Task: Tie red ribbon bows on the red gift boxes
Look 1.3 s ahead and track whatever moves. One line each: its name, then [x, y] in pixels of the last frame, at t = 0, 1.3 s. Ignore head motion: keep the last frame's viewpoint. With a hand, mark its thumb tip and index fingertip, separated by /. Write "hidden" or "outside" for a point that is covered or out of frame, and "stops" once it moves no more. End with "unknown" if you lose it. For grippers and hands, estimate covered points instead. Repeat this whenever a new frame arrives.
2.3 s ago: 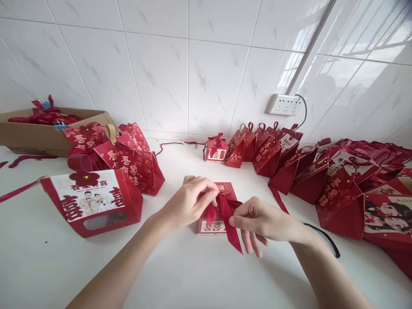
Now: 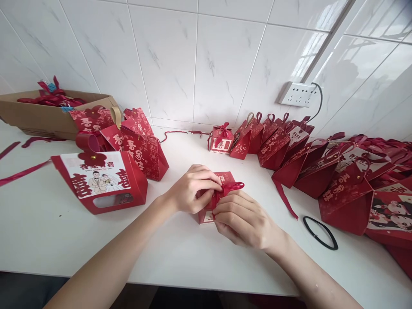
right hand: [218, 216]/[218, 225] [234, 197]/[249, 224]

